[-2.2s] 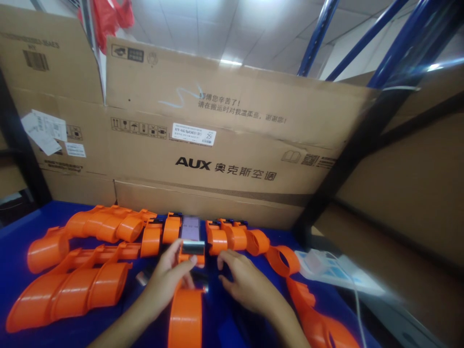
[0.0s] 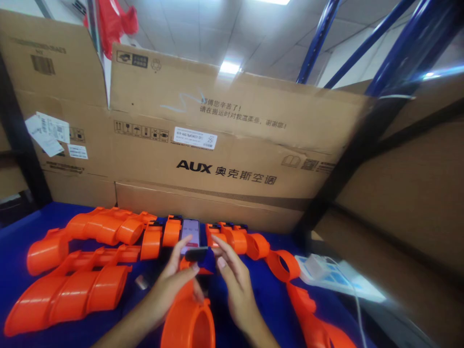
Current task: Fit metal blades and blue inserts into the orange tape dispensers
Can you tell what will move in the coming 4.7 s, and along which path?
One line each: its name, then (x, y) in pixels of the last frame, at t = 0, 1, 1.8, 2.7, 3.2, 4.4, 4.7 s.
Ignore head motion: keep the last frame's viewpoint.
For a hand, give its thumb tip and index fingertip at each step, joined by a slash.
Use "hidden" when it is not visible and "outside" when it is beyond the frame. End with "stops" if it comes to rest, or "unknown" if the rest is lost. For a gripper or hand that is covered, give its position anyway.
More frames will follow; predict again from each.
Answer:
orange tape dispenser: (188, 311) (182, 310) (184, 302) (184, 295) (208, 283) (204, 252) (202, 251)
blue plastic insert: (206, 265) (189, 256) (180, 246) (177, 243) (191, 257) hidden hidden
blue plastic insert: hidden hidden (221, 264) (197, 257) (215, 256) (209, 263) (204, 264)
left hand: (198, 258)/(190, 235) (190, 253)/(200, 243) (182, 244)/(196, 236) (179, 245)/(181, 235) (194, 257)/(189, 237) (194, 266)/(188, 235) (194, 263)/(186, 243)
right hand: (219, 256)/(214, 235) (211, 252)/(208, 258) (218, 263)/(225, 278) (200, 270)/(195, 243) (211, 263)/(213, 238) (204, 275)/(209, 245) (204, 274)/(207, 250)

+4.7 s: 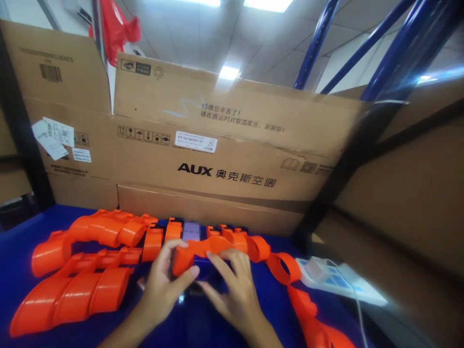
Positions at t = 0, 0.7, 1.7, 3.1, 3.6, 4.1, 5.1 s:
orange tape dispenser: (203, 253) (209, 280) (225, 263) (281, 242) (293, 242) (294, 244) (274, 256)
orange tape dispenser: (283, 269) (283, 269) (283, 269) (283, 269) (277, 271) (263, 247) (211, 272)
left hand: (195, 265)/(187, 245) (184, 259)/(187, 239) (195, 251)/(190, 248) (225, 293)/(227, 280) (281, 287)/(280, 258) (256, 266)/(256, 247) (195, 301)/(201, 284)
right hand: (205, 276)/(208, 252) (215, 265)/(208, 247) (236, 265)/(240, 244) (287, 236)/(300, 244) (298, 239)/(308, 246) (297, 239)/(299, 239) (224, 243)/(224, 236)

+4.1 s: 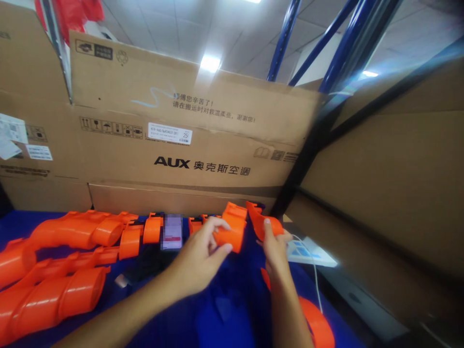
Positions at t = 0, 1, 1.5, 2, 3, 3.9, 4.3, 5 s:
orange tape dispenser: (265, 224) (245, 237) stops
orange tape dispenser: (231, 228) (185, 258) (171, 274) (148, 262) (154, 271) (160, 290) (155, 289) (153, 290)
thin metal blade: hidden hidden hidden (199, 268) (186, 264) (198, 237) (193, 245) (197, 257)
left hand: (227, 246)/(228, 230) (173, 287)/(178, 270) (169, 249)/(176, 230) (152, 236)/(154, 228) (159, 242)/(159, 226) (168, 248)/(169, 237) (163, 242)/(162, 235) (164, 242)/(163, 235)
right hand: (267, 220)/(270, 220) (200, 230)/(202, 224) (189, 236)/(190, 228) (197, 267)/(195, 273) (197, 268)/(196, 269) (204, 235)/(203, 241) (199, 239)/(195, 246) (200, 249)/(202, 266)

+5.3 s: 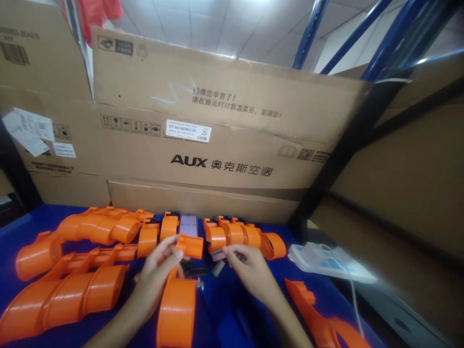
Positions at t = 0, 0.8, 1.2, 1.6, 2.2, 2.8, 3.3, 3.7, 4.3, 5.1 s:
orange tape dispenser: (178, 300) (186, 300) (188, 301) (189, 303) (191, 302) (191, 303) (191, 299) (192, 302) (196, 308) (183, 306)
thin metal blade: (218, 255) (216, 246) (217, 245) (217, 246) (207, 241) (197, 239) (192, 234) (196, 240) (199, 245) hidden
dark shiny metal plate: hidden hidden hidden hidden hidden hidden (199, 272) (219, 252) (207, 255) (188, 245)
left hand: (183, 246)/(181, 236) (185, 250)/(186, 237) (187, 253)/(186, 237) (187, 255)/(187, 238) (186, 250)/(187, 233) (186, 254)/(187, 234) (184, 248)/(183, 233) (187, 254)/(187, 237) (194, 266)/(192, 241) (189, 257)/(188, 243)
right hand: (223, 248)/(219, 258) (220, 246)/(216, 254) (220, 246)/(217, 257) (218, 250)/(218, 262) (222, 247)/(217, 239) (214, 258)/(205, 239) (207, 273)/(202, 270) (220, 258)/(218, 245) (214, 263)/(210, 245) (226, 269)/(220, 272)

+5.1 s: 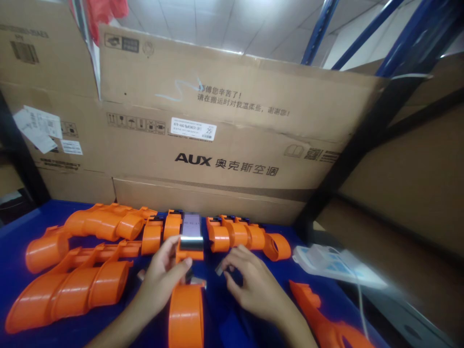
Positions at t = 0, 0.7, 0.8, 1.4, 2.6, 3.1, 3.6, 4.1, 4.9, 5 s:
orange tape dispenser: (186, 304) (186, 306) (187, 308) (185, 310) (189, 312) (187, 310) (188, 309) (186, 315) (178, 312) (171, 301)
dark shiny metal plate: (191, 244) (193, 247) (194, 249) (193, 249) (197, 255) (195, 252) (193, 250) (197, 258) hidden hidden
blue plastic insert: hidden hidden hidden (226, 312) (216, 263) (211, 263) (206, 264) (212, 271) (189, 257) (173, 242)
left hand: (193, 256)/(191, 241) (194, 258)/(193, 243) (195, 258)/(194, 244) (194, 259)/(191, 244) (199, 264)/(197, 250) (197, 260)/(195, 249) (195, 259)/(194, 248) (203, 270)/(199, 241) (187, 253)/(197, 241) (173, 240)/(191, 236)
right hand: (229, 269)/(223, 272) (234, 264)/(239, 272) (231, 262)/(237, 272) (228, 331)/(219, 309) (214, 266)/(220, 276) (215, 272)/(212, 261) (211, 273)/(207, 269) (223, 261)/(215, 241) (217, 255)/(213, 262) (210, 264)/(217, 277)

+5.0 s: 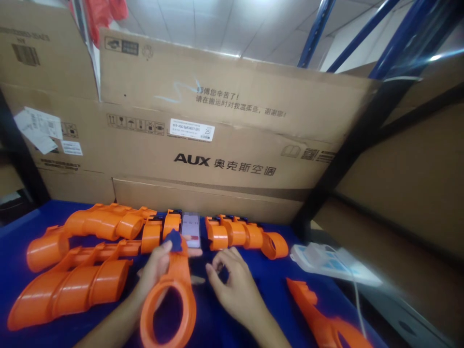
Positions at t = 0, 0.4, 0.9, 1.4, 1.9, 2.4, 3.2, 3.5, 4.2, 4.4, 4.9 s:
orange tape dispenser: (170, 298) (175, 298) (204, 306) (207, 304) (215, 284) (209, 271) (201, 256) (198, 254) (210, 294) (208, 273) (210, 263)
dark shiny metal plate: hidden hidden hidden hidden hidden hidden hidden hidden (179, 251) (172, 236) (175, 235)
blue plastic insert: (173, 241) (171, 239) (191, 267) (188, 266) (193, 265) (193, 270) hidden hidden hidden hidden hidden
blue plastic insert: hidden hidden (233, 260) (208, 253) (222, 259) (219, 258) (207, 272) (208, 271) (203, 255) (194, 246) (196, 250)
left hand: (172, 238)/(190, 235) (171, 240)/(190, 240) (192, 267)/(200, 254) (189, 265)/(195, 246) (195, 266)/(196, 244) (193, 272)/(190, 234) (190, 267)/(182, 250) (191, 268)/(186, 246) (189, 252)/(189, 243) (182, 240)/(183, 244) (180, 238)/(187, 255)
right hand: (208, 262)/(215, 274) (208, 280)/(213, 291) (219, 254)/(226, 263) (216, 261)/(210, 249) (220, 268)/(217, 247) (217, 270)/(219, 238) (205, 288)/(210, 252) (205, 290)/(214, 249) (228, 265)/(210, 251) (218, 301)/(217, 242) (218, 286)/(219, 256)

